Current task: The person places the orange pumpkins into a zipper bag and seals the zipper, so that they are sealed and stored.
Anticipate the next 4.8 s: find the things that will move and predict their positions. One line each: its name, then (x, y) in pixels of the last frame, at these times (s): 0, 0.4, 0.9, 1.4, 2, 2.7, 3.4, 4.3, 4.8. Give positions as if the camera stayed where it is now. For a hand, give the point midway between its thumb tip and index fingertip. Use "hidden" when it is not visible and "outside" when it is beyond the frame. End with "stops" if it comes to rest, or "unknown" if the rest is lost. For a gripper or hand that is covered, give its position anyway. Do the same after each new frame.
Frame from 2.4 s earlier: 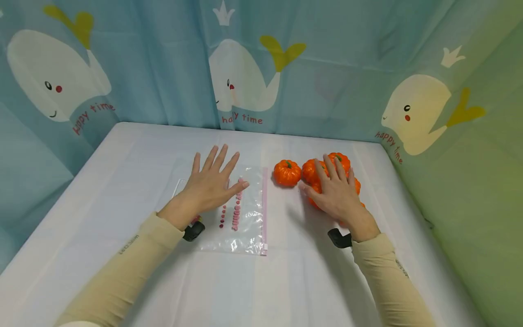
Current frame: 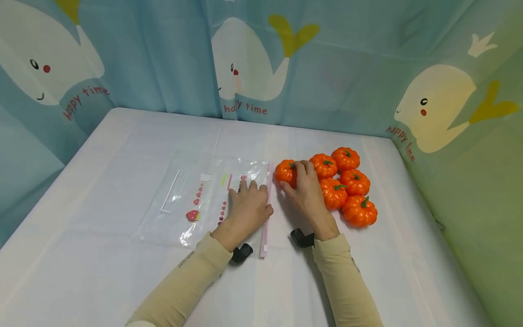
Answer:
clear zipper bag with pink seal: (210, 203) (210, 202) (211, 200) (213, 198) (212, 190) (219, 181) (219, 183) (218, 186) (219, 181)
small orange pumpkin: (287, 174) (284, 176) (282, 175) (277, 181) (267, 186) (268, 184) (265, 178) (250, 178) (256, 180)
left hand: (264, 203) (259, 198) (260, 195) (256, 184) (256, 176) (261, 180) (259, 181) (261, 186) (262, 179)
right hand: (288, 173) (285, 175) (282, 172) (274, 180) (268, 186) (270, 183) (275, 181) (265, 186) (267, 187)

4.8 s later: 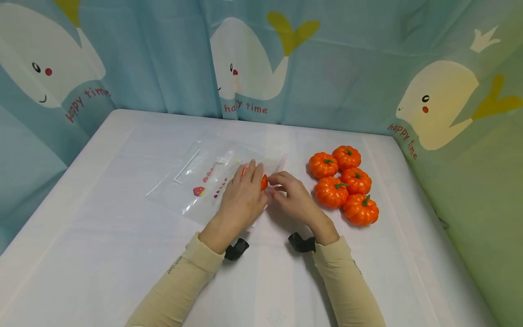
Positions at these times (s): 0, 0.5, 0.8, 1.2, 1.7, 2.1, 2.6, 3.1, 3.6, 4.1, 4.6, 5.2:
small orange pumpkin: (256, 179) (253, 179) (244, 179) (185, 188) stops
small orange pumpkin: (331, 193) (331, 193) (331, 193) (331, 193) (331, 190) (315, 187) (307, 186) (301, 186) (286, 182) (277, 181) (278, 180) hidden
right hand: (267, 187) (266, 191) (269, 187) (299, 180) (325, 187) (312, 186) (304, 185) (301, 186) (287, 185) (276, 180) (278, 181) (263, 189)

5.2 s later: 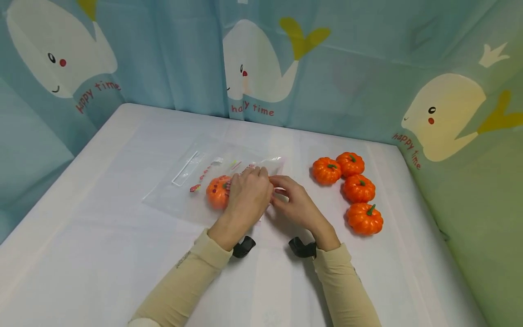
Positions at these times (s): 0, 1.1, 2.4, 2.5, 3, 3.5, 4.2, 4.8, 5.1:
clear zipper bag with pink seal: (215, 182) (216, 179) (213, 176) (213, 176) (211, 177) (211, 175) (223, 172) stops
small orange pumpkin: hidden (235, 188) (226, 185) (227, 185) (231, 176) stops
small orange pumpkin: (326, 171) (326, 171) (326, 171) (326, 171) (328, 169) (324, 172) (309, 174) (280, 181) (276, 193)
left hand: (264, 184) (267, 171) (265, 172) (266, 174) (261, 186) (261, 179) (270, 165) (273, 167) (274, 168)
right hand: (267, 190) (265, 197) (296, 187) (304, 184) (327, 168) (326, 170) (311, 175) (279, 184) (270, 190)

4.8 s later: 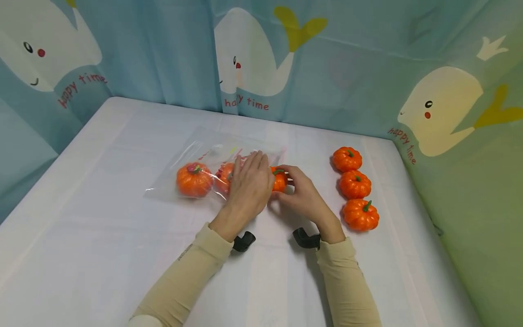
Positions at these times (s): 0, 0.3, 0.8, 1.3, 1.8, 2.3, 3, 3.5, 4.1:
small orange pumpkin: (276, 179) (271, 191) (266, 192) (262, 193) (259, 186) (253, 186) stops
left hand: (268, 164) (269, 165) (271, 171) (264, 202) (270, 192) (274, 188) (250, 188) (256, 190) (255, 191)
right hand: (275, 181) (266, 188) (267, 187) (272, 192) (277, 189) (275, 193) (269, 196) (271, 197) (298, 180)

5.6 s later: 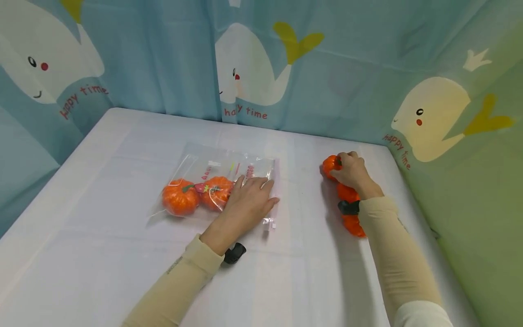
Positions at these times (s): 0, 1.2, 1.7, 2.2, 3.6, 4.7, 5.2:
small orange pumpkin: (334, 167) (305, 178) (291, 176) (290, 174) (284, 176) (265, 174) (258, 175)
left hand: (274, 192) (271, 188) (274, 172) (281, 173) (280, 186) stops
right hand: (336, 164) (304, 178) (287, 177) (287, 176) (289, 181) (281, 186) (275, 192)

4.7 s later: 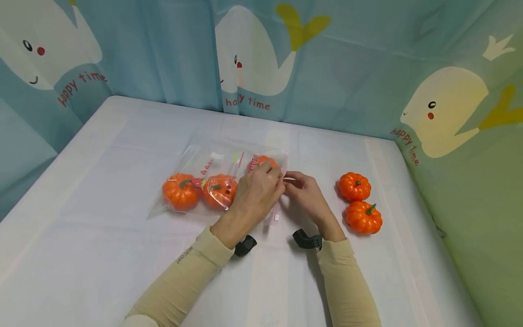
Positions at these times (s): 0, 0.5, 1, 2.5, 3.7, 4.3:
small orange pumpkin: (355, 186) (355, 186) (355, 186) (337, 181) (291, 183) (285, 181)
right hand: (281, 180) (276, 187) (314, 174) (338, 181) (289, 181) (288, 182)

